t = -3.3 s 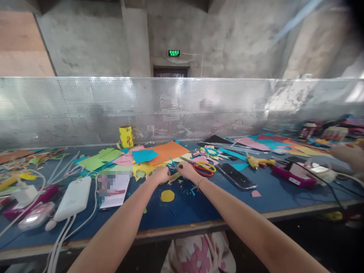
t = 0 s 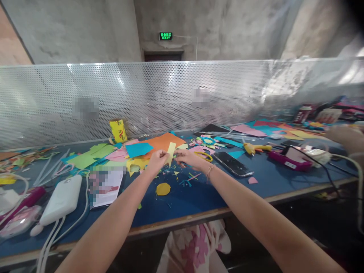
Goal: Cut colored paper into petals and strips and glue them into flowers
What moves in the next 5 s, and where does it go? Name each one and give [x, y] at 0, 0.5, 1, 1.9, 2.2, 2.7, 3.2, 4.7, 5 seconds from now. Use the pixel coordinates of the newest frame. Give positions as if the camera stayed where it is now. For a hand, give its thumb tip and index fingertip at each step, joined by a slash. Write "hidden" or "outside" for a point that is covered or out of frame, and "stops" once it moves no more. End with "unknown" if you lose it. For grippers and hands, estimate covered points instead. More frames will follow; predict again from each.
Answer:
pale yellow notched paper strip: [171, 152] [162, 144] [166, 150] [137, 134] [144, 135] [169, 144] [147, 135] [163, 147] [169, 147]
left hand: [171, 154]/[168, 156] [160, 147]/[159, 148] [170, 153]/[165, 154] [137, 136]/[136, 134] [143, 137]/[143, 137] [172, 147]/[169, 151] [148, 138]/[146, 140] [167, 151]/[162, 155] [174, 154]/[171, 155]
right hand: [175, 161]/[170, 158] [174, 161]/[174, 165] [172, 162]/[168, 152] [174, 159]/[176, 162] [175, 161]/[171, 153] [166, 161]/[170, 162] [176, 160]/[179, 163] [186, 149]/[181, 135] [183, 147]/[181, 137]

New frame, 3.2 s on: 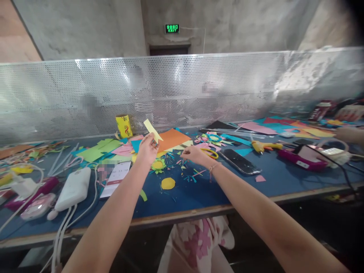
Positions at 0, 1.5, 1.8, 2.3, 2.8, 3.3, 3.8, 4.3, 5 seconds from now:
pale yellow notched paper strip: [152, 130] [169, 142] [175, 142] [176, 146] [171, 142] stops
thin blue paper strip: hidden hidden hidden [177, 144] [171, 141] [172, 146] stops
left hand: [154, 133]/[151, 135] [172, 146]/[168, 150] [180, 149]/[176, 150] [176, 155]/[175, 148] [174, 146]/[176, 147] [174, 146]/[168, 142] [175, 145]/[171, 147] [173, 142]/[170, 144] [170, 142]/[167, 143]
right hand: [181, 156]/[184, 159] [192, 145]/[187, 130] [189, 143]/[187, 133] [182, 148]/[182, 145] [177, 152]/[174, 149] [176, 156]/[180, 151] [176, 155]/[177, 150] stops

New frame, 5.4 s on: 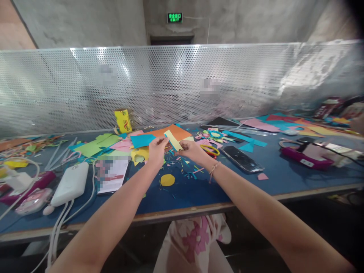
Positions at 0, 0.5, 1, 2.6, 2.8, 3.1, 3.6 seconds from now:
pale yellow notched paper strip: [173, 140] [173, 140] [171, 140] [186, 170] stops
thin blue paper strip: [172, 143] [171, 143] [168, 143] [187, 184] [184, 185] stops
left hand: [170, 137]/[167, 139] [169, 136]/[167, 138] [165, 136]/[163, 137] [187, 160]/[185, 162] [186, 162]/[184, 164] stops

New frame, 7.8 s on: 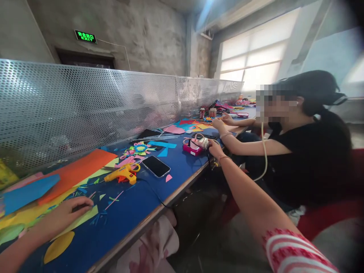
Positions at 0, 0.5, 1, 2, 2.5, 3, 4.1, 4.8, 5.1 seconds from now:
thin blue paper strip: hidden hidden hidden hidden [46, 241] [17, 250] hidden hidden hidden
yellow hot glue gun: [123, 174] [123, 174] [123, 174] [113, 174] [111, 171] [97, 180] [88, 192] stops
left hand: [95, 205]/[95, 209] [94, 204]/[95, 207] [87, 204]/[92, 207] [84, 204]/[91, 204] [79, 201]/[83, 200] [60, 219]/[60, 221] [58, 236]/[47, 242] [58, 234]/[46, 240] [58, 232]/[46, 237]

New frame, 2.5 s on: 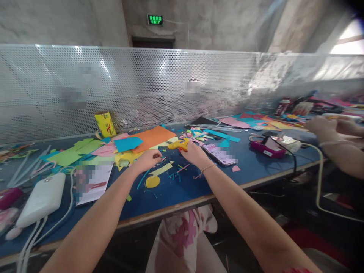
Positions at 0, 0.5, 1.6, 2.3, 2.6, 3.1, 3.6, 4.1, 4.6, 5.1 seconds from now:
thin blue paper strip: [144, 176] [134, 174] hidden hidden hidden hidden hidden hidden hidden hidden
yellow hot glue gun: [180, 145] [171, 149] [165, 155] [165, 155] [165, 154] [165, 154] [167, 153] [169, 152] [171, 150] [174, 149]
left hand: [162, 159]/[162, 160] [153, 166]/[152, 168] [151, 176]/[145, 177] [151, 175]/[144, 175] stops
right hand: [182, 149]/[185, 146] [176, 154]/[179, 149] [170, 160]/[171, 154] [171, 159]/[172, 153] [170, 159]/[171, 153] [171, 159]/[171, 153] [172, 158]/[173, 152] [174, 156]/[174, 151] [177, 155]/[177, 151] [179, 154]/[178, 150]

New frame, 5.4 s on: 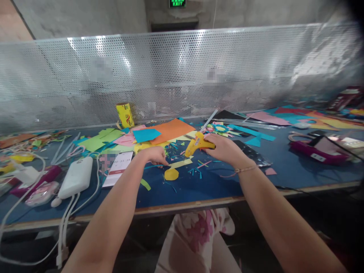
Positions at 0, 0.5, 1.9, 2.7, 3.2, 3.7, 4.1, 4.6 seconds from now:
thin blue paper strip: hidden hidden hidden hidden [156, 167] [179, 155] [180, 159] [178, 161]
yellow hot glue gun: [198, 143] [202, 142] [205, 143] [210, 134] [188, 131] [187, 136] [186, 139] [183, 144]
left hand: [170, 167]/[162, 166] [170, 167]/[162, 166] [170, 167]/[162, 167] [177, 150]/[175, 154] [182, 154]/[181, 159] [176, 159]/[171, 163] [171, 163]/[165, 166] [167, 165]/[164, 167]
right hand: [203, 148]/[202, 143] [209, 146]/[206, 140] [212, 148]/[210, 143] [204, 144]/[214, 139] [182, 147]/[186, 144] [188, 153]/[192, 150] [191, 156]/[194, 154] [191, 157]/[191, 154]

